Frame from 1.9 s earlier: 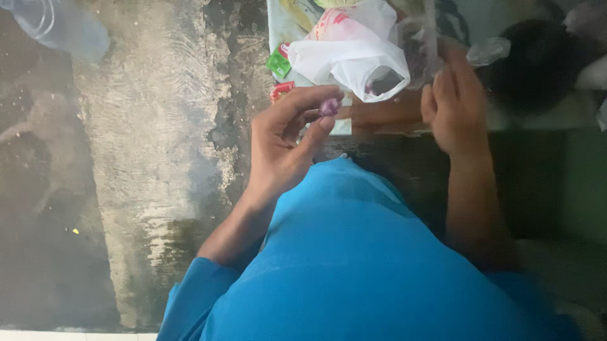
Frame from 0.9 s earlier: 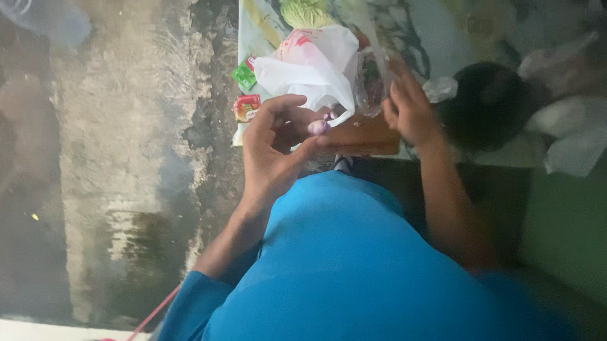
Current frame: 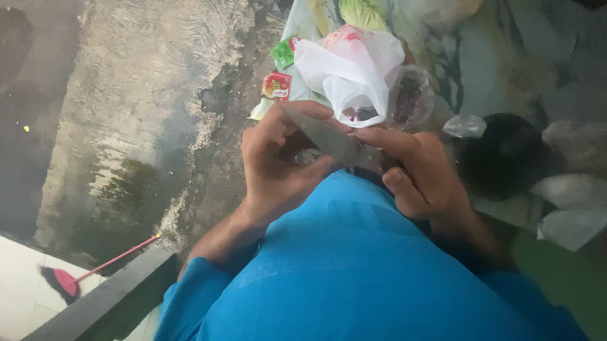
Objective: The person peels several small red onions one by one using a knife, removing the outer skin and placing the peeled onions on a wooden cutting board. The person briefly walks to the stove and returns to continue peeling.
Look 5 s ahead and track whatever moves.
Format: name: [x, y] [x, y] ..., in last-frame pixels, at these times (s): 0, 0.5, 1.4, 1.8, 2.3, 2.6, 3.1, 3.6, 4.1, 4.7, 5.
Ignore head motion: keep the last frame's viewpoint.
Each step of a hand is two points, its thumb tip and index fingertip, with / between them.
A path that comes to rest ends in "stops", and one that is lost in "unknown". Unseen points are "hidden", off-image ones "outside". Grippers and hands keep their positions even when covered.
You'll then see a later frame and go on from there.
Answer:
large kitchen knife: [337, 142] [330, 118] [428, 61] [428, 106] [431, 107] [439, 110] [416, 161] [494, 150] [490, 138] [583, 131] [489, 93]
small red onion: [347, 140] [311, 130] [319, 144] [339, 148] [331, 151] [343, 148] [355, 146] [368, 143] [368, 142] [368, 142] hidden
small clear plastic bag: [464, 126] [464, 126] [464, 126] [464, 126] [464, 126] [464, 126] [464, 126] [464, 126] [467, 141] [492, 175] [452, 126]
left hand: [338, 152]/[327, 115] [321, 145]/[293, 105] [326, 154]/[316, 125] [340, 156]/[336, 134] [336, 152]/[335, 143] [348, 150]/[347, 140] [366, 142]/[366, 124] [362, 142]/[362, 134] [364, 158]/[357, 159] [432, 170]/[440, 153] [393, 129]/[388, 136]
right hand: [384, 170]/[365, 132] [379, 151]/[354, 118] [434, 90]/[428, 68] [435, 107]/[425, 123] [417, 120]/[415, 118] [411, 132]/[413, 136] [393, 181]/[399, 170] [470, 151]/[496, 154] [463, 145]/[491, 130] [528, 176]/[543, 117] [453, 172]/[467, 121]

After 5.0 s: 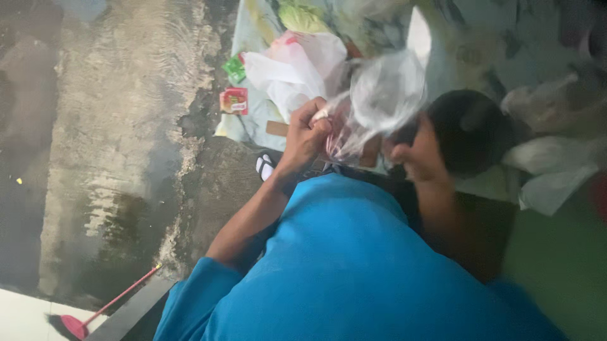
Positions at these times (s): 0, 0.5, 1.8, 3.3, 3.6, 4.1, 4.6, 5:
large kitchen knife: [415, 66] [402, 33] [344, 56] [366, 82] [369, 115] [419, 186] [398, 206] [395, 204]
small clear plastic bag: [377, 102] [327, 61] [250, 94] [277, 123] [284, 145] [339, 190] [345, 200] [353, 197]
left hand: [331, 116]/[332, 123] [290, 119]/[287, 84] [268, 137]/[275, 122] [282, 148]/[286, 143] [284, 165]/[284, 158] [315, 205]/[344, 178] [324, 198]/[343, 189] [330, 195]/[339, 186]
right hand: [396, 148]/[407, 98] [312, 120]/[336, 79] [285, 132]/[308, 63] [290, 141]/[327, 84] [293, 159]/[333, 116] [338, 197]/[378, 175] [334, 209]/[366, 209] [338, 207]/[373, 199]

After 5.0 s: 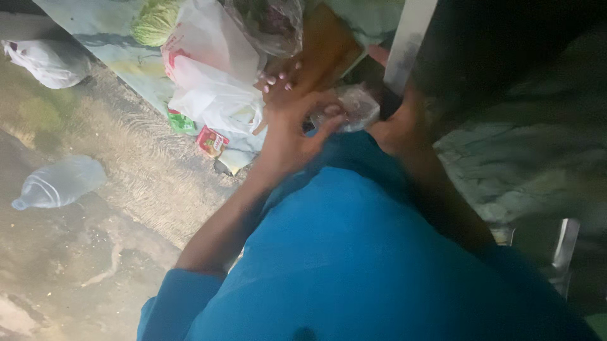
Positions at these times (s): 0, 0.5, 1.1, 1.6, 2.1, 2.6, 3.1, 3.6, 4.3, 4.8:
large kitchen knife: [406, 47] [379, 15] [364, 41] [347, 69] [328, 115] [320, 122] [322, 118] [335, 102] [317, 140] [316, 139]
small clear plastic bag: [349, 108] [329, 37] [305, 26] stops
small red onion: [332, 111] [312, 87] [304, 88] [317, 88] [319, 97] [321, 109] [314, 134] [326, 126] [316, 126] [315, 128]
left hand: [336, 120]/[334, 103] [310, 97]/[310, 76] [304, 95]/[308, 80] [318, 95]/[317, 73] [317, 107]/[324, 92] [313, 123]/[311, 107] [320, 134]/[307, 122] [322, 137]/[310, 123] [310, 136]/[305, 130] [309, 141]/[302, 139]
right hand: [359, 114]/[379, 71] [340, 38]/[368, 6] [347, 23]/[356, 9] [374, 113]/[345, 80] [363, 143]/[346, 87] [354, 150]/[332, 99] [353, 153]/[331, 115] [360, 155]/[340, 116] [353, 164]/[334, 126] [355, 167]/[337, 127]

